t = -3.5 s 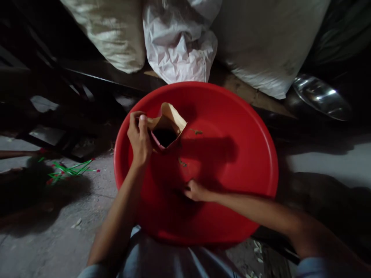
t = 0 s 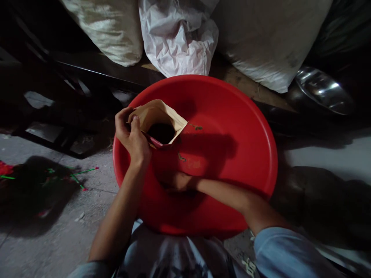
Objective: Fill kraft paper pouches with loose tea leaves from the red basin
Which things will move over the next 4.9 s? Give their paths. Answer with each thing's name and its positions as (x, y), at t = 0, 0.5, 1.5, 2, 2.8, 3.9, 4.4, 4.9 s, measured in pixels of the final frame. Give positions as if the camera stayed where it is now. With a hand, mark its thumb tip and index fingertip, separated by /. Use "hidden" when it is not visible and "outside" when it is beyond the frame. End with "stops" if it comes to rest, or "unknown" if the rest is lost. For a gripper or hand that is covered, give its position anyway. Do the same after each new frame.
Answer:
dark loose tea leaves: (187, 187) (187, 187) (187, 187) (187, 187) (173, 189) (160, 185) (160, 185) (162, 191)
left hand: (136, 118)/(133, 109) (137, 117)/(137, 110) (143, 118)/(145, 113) (139, 118)/(142, 112) (143, 117)/(145, 112) (138, 120)/(141, 117) stops
right hand: (164, 191)/(157, 178) (163, 182)/(156, 170) (164, 187)/(155, 175) (189, 183)/(181, 170) (175, 198)/(166, 191) unknown

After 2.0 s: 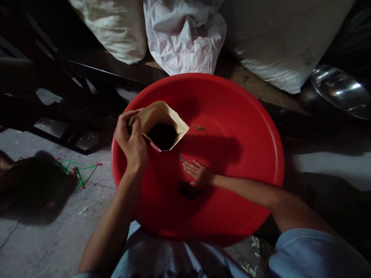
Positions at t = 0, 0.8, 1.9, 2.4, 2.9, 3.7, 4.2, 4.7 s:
dark loose tea leaves: (188, 190) (170, 193) (154, 192) (154, 192) (157, 196) (169, 195) stops
right hand: (190, 185)/(182, 172) (174, 200)/(165, 192) unknown

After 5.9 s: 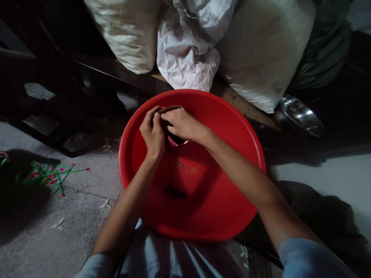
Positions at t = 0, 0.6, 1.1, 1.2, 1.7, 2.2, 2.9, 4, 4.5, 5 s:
kraft paper pouch: (174, 134) (173, 128) (176, 127) stops
dark loose tea leaves: (175, 192) (175, 192) (175, 192) (173, 191) (165, 185) (166, 192) (160, 186) (166, 193) (168, 192) (163, 186)
left hand: (157, 113)/(162, 107) (156, 113)/(161, 108) (155, 114)/(161, 110) (155, 114)/(160, 110) (156, 114)/(162, 111) (157, 116)/(163, 112) stops
right hand: (164, 122)/(159, 122) (192, 119)/(180, 121) (173, 185)/(172, 171) (170, 195)/(164, 181) (165, 187)/(160, 176) (175, 196)/(167, 187) (161, 193)/(154, 182) unknown

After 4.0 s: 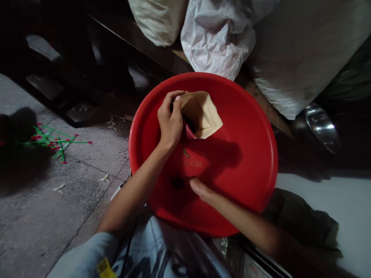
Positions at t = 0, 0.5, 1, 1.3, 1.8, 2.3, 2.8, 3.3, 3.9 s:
kraft paper pouch: (198, 116) (200, 116) (201, 116) (201, 115) (200, 115) (199, 115) (204, 116) (213, 132) (211, 123)
dark loose tea leaves: (178, 182) (177, 181) (173, 175) (169, 171) (170, 176) (186, 174) (208, 171) (198, 179) (198, 179)
left hand: (182, 94)/(187, 95) (184, 94)/(188, 95) (185, 95)/(187, 95) (189, 99)/(190, 95) (187, 103)/(190, 96) (189, 103)/(190, 97) (191, 94)/(194, 96) (205, 103)/(210, 104) (205, 100)/(206, 94)

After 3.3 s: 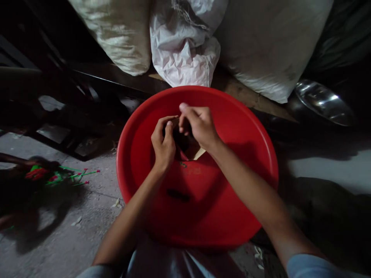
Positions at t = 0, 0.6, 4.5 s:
kraft paper pouch: (187, 144) (182, 137) (166, 128)
left hand: (171, 121)/(177, 119) (170, 118)/(170, 113) (143, 118)/(151, 111)
right hand: (192, 94)/(188, 122) (179, 109)/(171, 104) (167, 193)/(168, 188)

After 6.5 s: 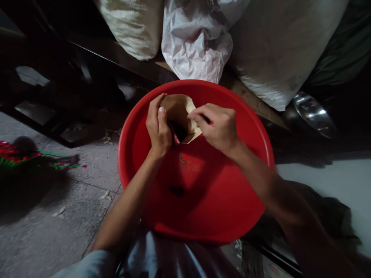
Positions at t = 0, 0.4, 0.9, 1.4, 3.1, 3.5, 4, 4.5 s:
right hand: (192, 112)/(188, 116) (193, 175)/(192, 163) (177, 200)/(168, 194) (185, 188)/(183, 190) (177, 193)/(173, 190) (179, 193)/(177, 196) (182, 194)/(178, 198) (182, 193)/(180, 197)

